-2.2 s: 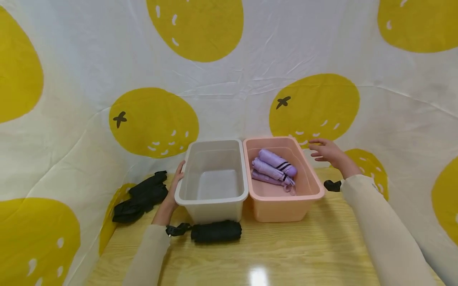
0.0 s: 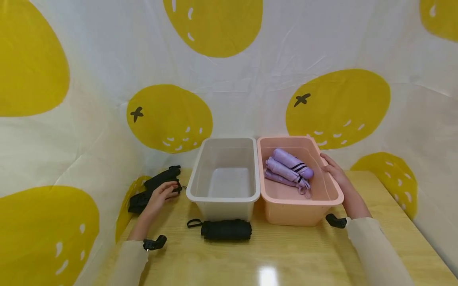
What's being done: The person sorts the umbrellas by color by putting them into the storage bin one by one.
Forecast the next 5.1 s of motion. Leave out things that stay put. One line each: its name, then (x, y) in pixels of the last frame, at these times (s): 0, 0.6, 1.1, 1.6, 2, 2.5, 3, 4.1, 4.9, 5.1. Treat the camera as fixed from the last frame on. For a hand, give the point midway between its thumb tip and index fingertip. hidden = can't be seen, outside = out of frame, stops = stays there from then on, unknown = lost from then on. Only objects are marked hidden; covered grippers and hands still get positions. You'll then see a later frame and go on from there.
loosely folded black umbrella: (149, 199) (149, 199) (160, 194) (164, 195) (166, 196) (158, 181) (169, 158) (216, 150) (227, 158) (228, 161)
left hand: (172, 185) (153, 192) (158, 195) (166, 191) (170, 191) (158, 176) (167, 154) (219, 144) (230, 153) (232, 155)

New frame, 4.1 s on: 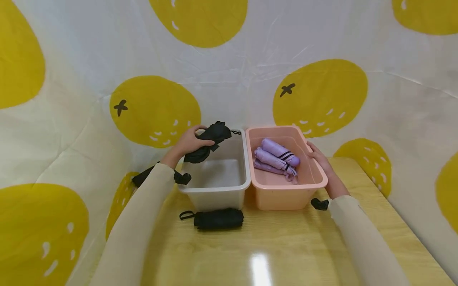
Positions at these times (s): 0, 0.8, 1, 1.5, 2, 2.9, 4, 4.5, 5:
loosely folded black umbrella: (208, 141) (219, 150) (220, 152) (221, 156) (221, 161) (220, 171) stops
left hand: (209, 137) (220, 146) (222, 147) (223, 150) (224, 157) (228, 158) (178, 134) (154, 162) (150, 176)

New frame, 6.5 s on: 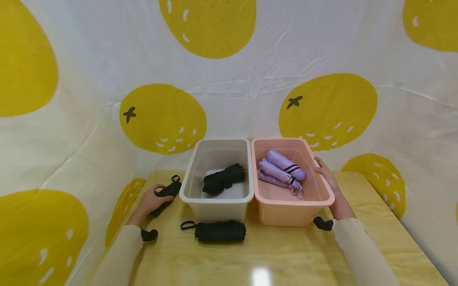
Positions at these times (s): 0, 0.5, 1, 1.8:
slim folded black umbrella: (165, 198) (155, 187) (177, 155) (214, 152)
left hand: (166, 194) (157, 182) (180, 151) (217, 149)

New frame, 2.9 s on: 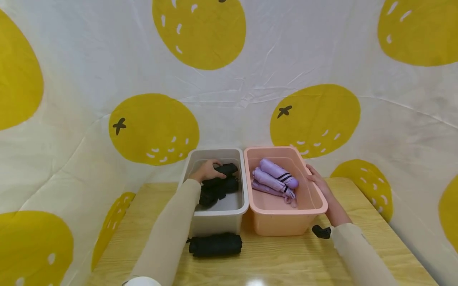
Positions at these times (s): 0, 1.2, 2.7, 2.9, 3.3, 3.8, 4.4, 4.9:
rolled black umbrella with loop: (215, 245) (215, 245) (215, 245) (215, 245) (214, 244) (211, 246) (180, 250) (158, 240)

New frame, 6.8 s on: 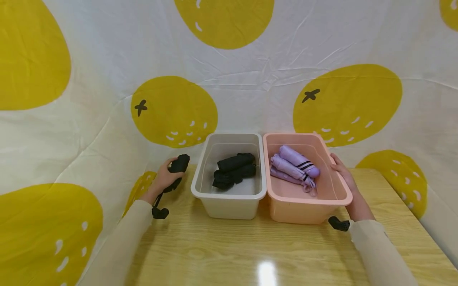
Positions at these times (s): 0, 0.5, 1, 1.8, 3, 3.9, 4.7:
rolled black umbrella with loop: (175, 172) (183, 150) (208, 139) (234, 145) (235, 153) (233, 154) (232, 154)
left hand: (178, 166) (187, 144) (214, 135) (241, 142) (241, 153) (238, 144) unknown

